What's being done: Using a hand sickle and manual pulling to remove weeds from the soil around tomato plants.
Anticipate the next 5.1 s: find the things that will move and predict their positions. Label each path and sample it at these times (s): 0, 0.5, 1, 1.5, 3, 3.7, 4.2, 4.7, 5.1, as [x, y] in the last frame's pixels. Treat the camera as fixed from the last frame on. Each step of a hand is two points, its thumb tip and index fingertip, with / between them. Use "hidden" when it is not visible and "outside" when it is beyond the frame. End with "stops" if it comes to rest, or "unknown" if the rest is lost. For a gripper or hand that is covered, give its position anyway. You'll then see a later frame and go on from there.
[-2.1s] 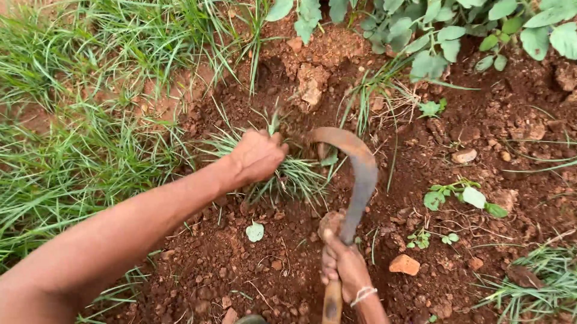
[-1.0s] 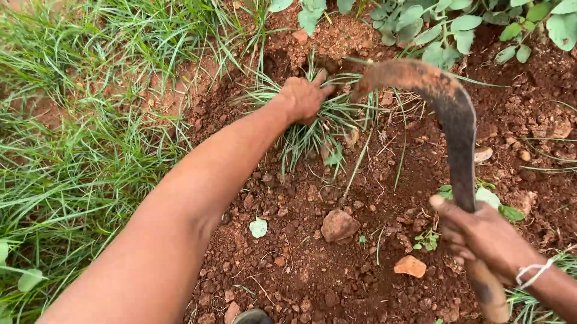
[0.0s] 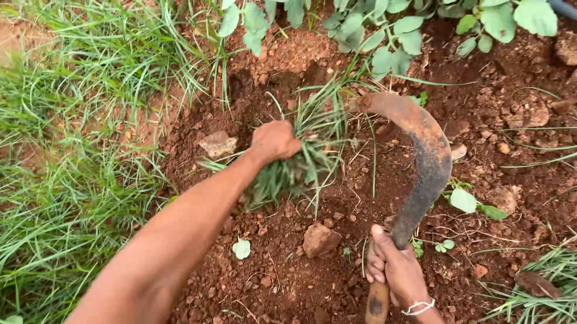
rusty sickle with wooden handle: [424, 193] [457, 194] [452, 192] [438, 191] [338, 93] [424, 127] [420, 123] [425, 122] [472, 146]
large bunch of grass weeds: [293, 157] [335, 115] [323, 123] [315, 140] [276, 137] [319, 115] [365, 74] [347, 99] [405, 80]
left hand: [292, 147]/[285, 150] [353, 100]/[361, 76] [328, 102]/[321, 111] [316, 119]/[314, 124] [268, 139]/[253, 119] [308, 110]/[323, 80] [376, 70]/[382, 64] [342, 84]/[341, 73] [403, 70]/[397, 49]
right hand: [376, 228]/[383, 254] [399, 217]/[403, 250] [392, 220]/[397, 250] [383, 221]/[387, 249] [318, 103]/[321, 123] [375, 132]/[370, 156] [394, 134]/[389, 158] [393, 134]/[384, 156] [412, 156]/[401, 177]

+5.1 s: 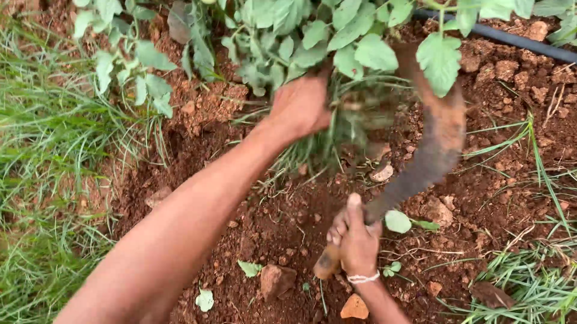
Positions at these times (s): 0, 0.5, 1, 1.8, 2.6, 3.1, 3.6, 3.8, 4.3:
rusty sickle with wooden handle: [406, 184] [343, 248] [285, 201] [274, 149] [304, 174] [319, 187] [283, 208] [312, 155] [328, 184]
large bunch of grass weeds: [338, 121] [356, 135] stops
left hand: [325, 121]/[317, 101] [215, 236]/[226, 221] [67, 309]/[114, 274] [189, 133]/[207, 108] [220, 114]/[225, 119] [244, 49]/[244, 50] [176, 130]/[175, 123] [188, 108]/[186, 97] [199, 109]/[201, 94]
right hand: [352, 202]/[347, 225] [329, 275]/[328, 297] [263, 208]/[260, 232] [259, 154]/[261, 184] unknown

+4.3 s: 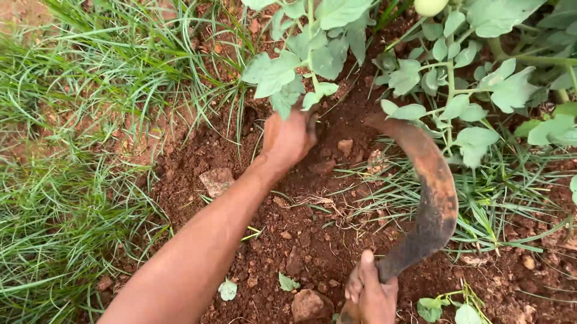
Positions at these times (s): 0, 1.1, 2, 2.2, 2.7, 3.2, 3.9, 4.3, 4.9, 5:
rusty sickle with wooden handle: [417, 245] [381, 210] [379, 213] [376, 208] [383, 207] [357, 215] [329, 132] [306, 196] [336, 142] [337, 143]
small handful of grass blades: hidden hidden hidden hidden hidden hidden hidden hidden [224, 75] [221, 89]
left hand: [309, 121]/[314, 105] [378, 69]/[387, 39] [379, 78]/[381, 71] [363, 66]/[360, 62] [350, 144]/[351, 141] [238, 148]/[250, 123] [215, 162]/[222, 152] [235, 154]/[246, 133] [247, 90]/[242, 99] [242, 107]/[238, 116]
right hand: [366, 255]/[365, 282] [349, 228]/[347, 254] [350, 226]/[348, 254] [347, 223]/[346, 252] [350, 223]/[350, 253] [311, 231]/[311, 254] [289, 150]/[292, 183] [279, 217]/[285, 243] [305, 172]/[312, 196] [308, 174]/[313, 199]

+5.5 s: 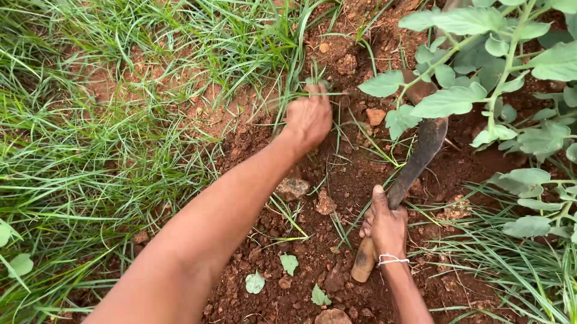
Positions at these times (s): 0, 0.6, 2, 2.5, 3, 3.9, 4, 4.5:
rusty sickle with wooden handle: [413, 168] [414, 166] [399, 111] [367, 114] [408, 109] [439, 144] [456, 158] [426, 91]
small handful of grass blades: [307, 94] [344, 158] [208, 126] [227, 139] [236, 167] [305, 118] [314, 98] hidden
left hand: [319, 102]/[316, 81] [318, 138]/[324, 137] [193, 135]/[199, 118] [206, 149]/[224, 132] [213, 178]/[235, 153] [279, 121]/[302, 99] [288, 102]/[313, 82] [331, 32]/[318, 36]
right hand: [378, 189]/[378, 214] [378, 191]/[377, 217] [371, 129]/[371, 143] [351, 125]/[342, 147] [389, 109]/[368, 125] [411, 143]/[406, 162] [420, 164]/[421, 195] [397, 101]/[403, 124]

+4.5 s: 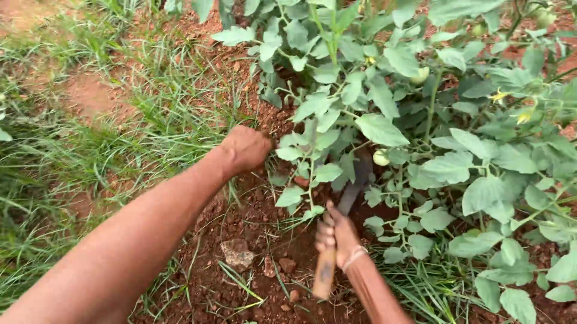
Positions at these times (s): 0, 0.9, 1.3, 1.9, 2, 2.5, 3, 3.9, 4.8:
rusty sickle with wooden handle: [350, 193] [388, 182] [377, 175] [377, 174] [377, 175] [378, 184] [379, 276] [404, 316] [249, 293]
small handful of grass blades: hidden hidden hidden hidden hidden [360, 141] [353, 218] [310, 228] [189, 319]
left hand: [267, 149]/[258, 152] [308, 119]/[315, 116] [290, 126]/[301, 123] [309, 119]/[331, 117] [308, 123]/[331, 121] [309, 160]/[339, 163] [357, 193]/[358, 185] [335, 277]/[358, 247] outside
right hand: [328, 202]/[334, 223] [366, 197]/[366, 221] [357, 191]/[357, 217] [355, 191]/[354, 217] [355, 191]/[355, 216] [356, 197]/[355, 220] [348, 288]/[341, 308] [367, 322]/outside outside

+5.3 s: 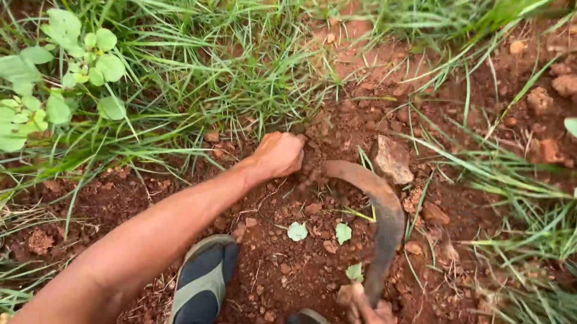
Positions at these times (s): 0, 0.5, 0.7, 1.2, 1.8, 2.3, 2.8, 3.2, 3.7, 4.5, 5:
rusty sickle with wooden handle: [382, 257] [372, 235] [517, 253] [480, 282] [516, 171] [354, 224] [348, 193] [424, 202] [541, 245] [381, 199] [397, 221]
left hand: [289, 151]/[291, 146] [293, 151]/[290, 153] [308, 164]/[313, 161] [323, 142]/[322, 143] [339, 144]/[335, 150] [269, 102]/[268, 97] [306, 116]/[299, 117] [304, 153]/[322, 138] [308, 134]/[303, 141] [366, 109]/[381, 92] [359, 101]/[355, 103]
right hand: [357, 279]/[361, 295] [339, 259]/[341, 286] [406, 248]/[395, 276] [412, 307]/outside [461, 201]/[460, 234] [319, 240]/[320, 256] [323, 219]/[322, 237] [364, 211]/[349, 239] [516, 217]/[498, 228] [356, 212]/[351, 224] [356, 230]/[346, 249]

